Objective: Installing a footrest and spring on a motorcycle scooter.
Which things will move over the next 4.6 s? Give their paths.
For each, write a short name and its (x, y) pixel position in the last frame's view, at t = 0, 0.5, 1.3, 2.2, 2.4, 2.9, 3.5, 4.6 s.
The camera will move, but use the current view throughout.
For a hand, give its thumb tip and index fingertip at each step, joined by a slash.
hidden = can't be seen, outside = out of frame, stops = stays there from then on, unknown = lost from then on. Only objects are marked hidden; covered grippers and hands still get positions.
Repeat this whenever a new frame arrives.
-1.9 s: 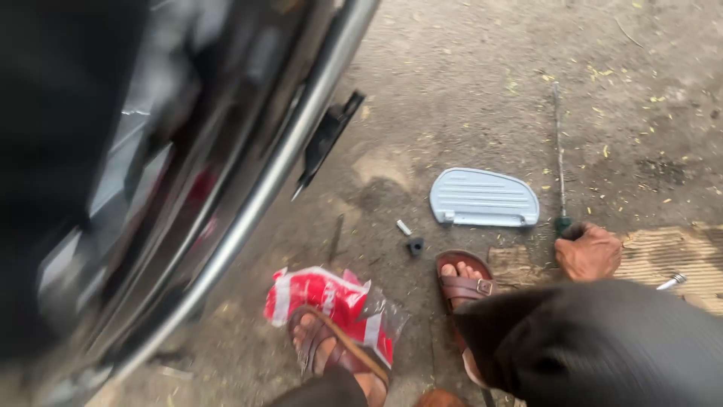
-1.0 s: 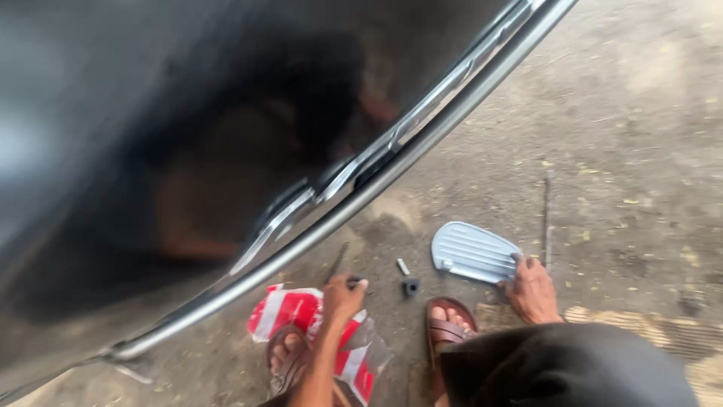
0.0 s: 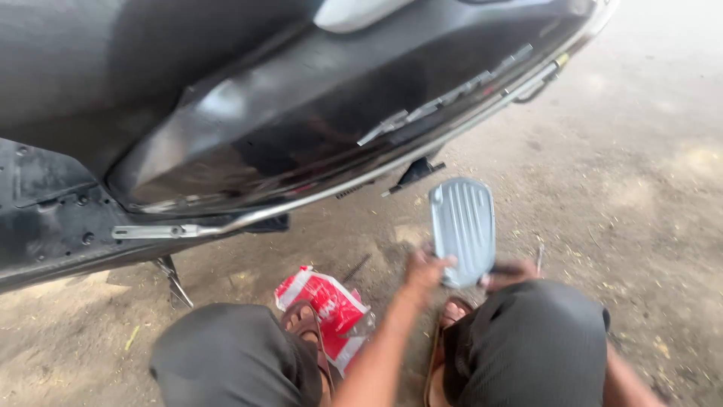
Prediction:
gray ribbed footrest: (463, 231) (427, 227) (421, 206) (423, 200) (425, 209) (366, 308) (372, 341) (404, 222)
thin metal coil spring: (356, 268) (356, 268) (356, 268) (356, 268) (356, 268) (356, 268) hidden (448, 167)
left hand: (454, 260)/(443, 242) (389, 229)/(393, 213) (379, 207)/(375, 197) (379, 202)/(376, 189) (386, 211)/(381, 197) (344, 292)/(340, 276) (341, 322)/(346, 307) (369, 221)/(363, 210)
right hand: (482, 275)/(482, 266) (452, 204)/(457, 195) (448, 185)/(454, 176) (461, 175)/(457, 184) (462, 183)/(460, 192) (423, 245)/(418, 243) (380, 264)/(374, 255) (476, 152)/(471, 153)

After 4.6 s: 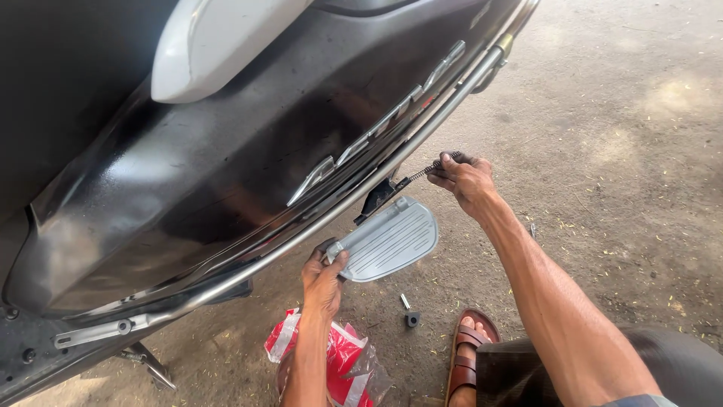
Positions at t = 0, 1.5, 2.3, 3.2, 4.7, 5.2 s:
gray ribbed footrest: (386, 241) (393, 225) (394, 226) (393, 218) hidden hidden
thin metal coil spring: (419, 174) (401, 181) (400, 181) (406, 174) (397, 140) (447, 124)
left hand: (346, 254)/(337, 242) (353, 240)/(343, 230) stops
right hand: (445, 156)/(440, 157) (407, 178)/(414, 174) (413, 179)/(414, 172) (413, 175)/(414, 168) (426, 122)/(431, 119) (482, 96)/(476, 96)

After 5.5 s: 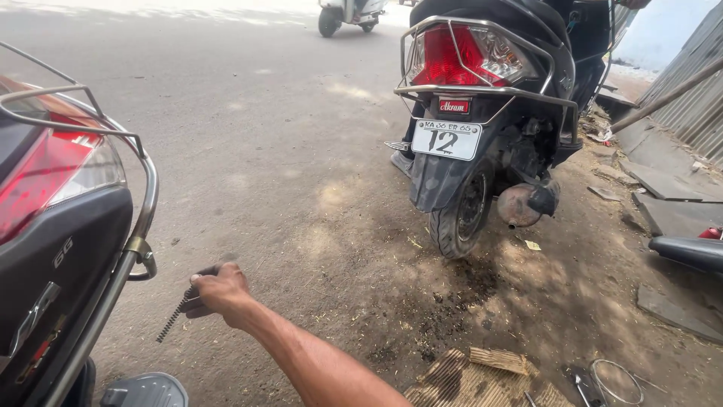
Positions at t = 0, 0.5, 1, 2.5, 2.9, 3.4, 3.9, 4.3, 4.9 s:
thin metal coil spring: (172, 321) (202, 334) (180, 355) (190, 363) (179, 370) hidden hidden hidden hidden
right hand: (197, 279)/(196, 281) (218, 303)/(218, 302) (198, 318)/(195, 316) (206, 329)/(205, 332) (184, 351)/(186, 347) (175, 379)/(175, 371) (183, 381)/(171, 378) (183, 385)/(170, 374) (314, 102)/(308, 119)

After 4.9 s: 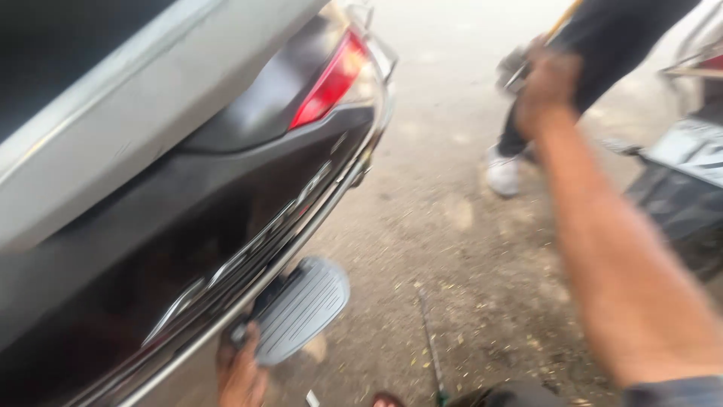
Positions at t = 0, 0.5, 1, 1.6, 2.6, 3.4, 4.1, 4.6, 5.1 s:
gray ribbed footrest: (298, 311) (306, 294) (306, 290) (311, 289) (308, 301) stops
screwdriver with green handle and yellow shaft: (559, 27) (495, 163) (380, 336) (386, 344) stops
small black rubber bushing: outside outside outside (329, 389) (323, 279) (333, 272) hidden hidden hidden
left hand: (260, 321)/(248, 310) (266, 312)/(253, 298) (265, 313)/(258, 303) (268, 312)/(268, 311) (268, 314)/(264, 306) (268, 318)/(264, 309) (275, 319)/(268, 309) (275, 321)/(264, 309) (276, 321)/(261, 306)
right hand: (537, 44)/(519, 65) (476, 201)/(474, 205) (402, 357)/(400, 352) (339, 403)/(332, 387) (323, 262)/(317, 254) (326, 254)/(321, 247) (319, 270)/(315, 253) (325, 264)/(321, 249) (383, 301)/(385, 301)

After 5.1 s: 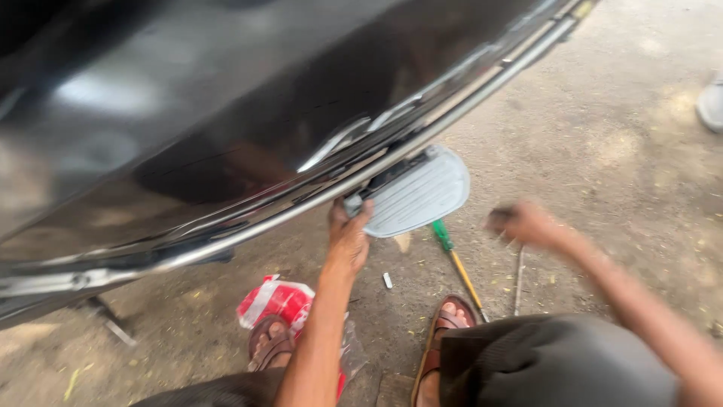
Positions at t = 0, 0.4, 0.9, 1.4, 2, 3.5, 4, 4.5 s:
screwdriver with green handle and yellow shaft: (458, 263) (458, 258) (550, 182) (547, 107) (523, 108) (516, 90) (551, 91) (580, 121)
left hand: (373, 203)/(359, 184) (374, 200)/(362, 182) (372, 201)/(365, 188) (374, 204)/(364, 188) (378, 204)/(373, 195) (388, 203)/(369, 193) (377, 202)/(363, 199) (370, 204)/(353, 192)
right hand: (483, 222)/(483, 222) (463, 278)/(466, 272) (518, 213)/(524, 211) (508, 115)/(508, 113) (480, 121)/(480, 123) (474, 118)/(466, 109) (499, 113)/(503, 105) (512, 143)/(513, 137)

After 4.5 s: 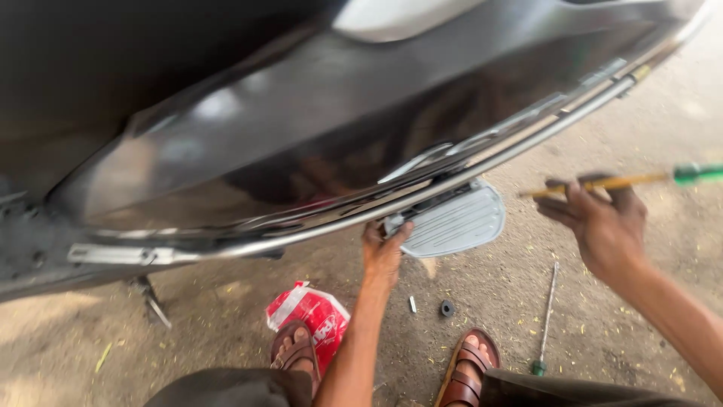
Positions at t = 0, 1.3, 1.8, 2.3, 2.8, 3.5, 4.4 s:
screwdriver with green handle and yellow shaft: (638, 180) (302, 273) (300, 271) (307, 267) (309, 258) (427, 312) (423, 345)
left hand: (413, 226)/(396, 212) (412, 247)/(406, 236) (406, 245)/(403, 236) (406, 245)/(398, 236) (412, 244)/(412, 240) (404, 238)/(393, 218) (411, 239)/(398, 217)
right hand: (567, 190)/(568, 184) (338, 270)/(333, 253) (338, 268)/(330, 251) (342, 270)/(334, 253) (343, 263)/(331, 232) (413, 334)/(414, 318) (494, 189)/(491, 185)

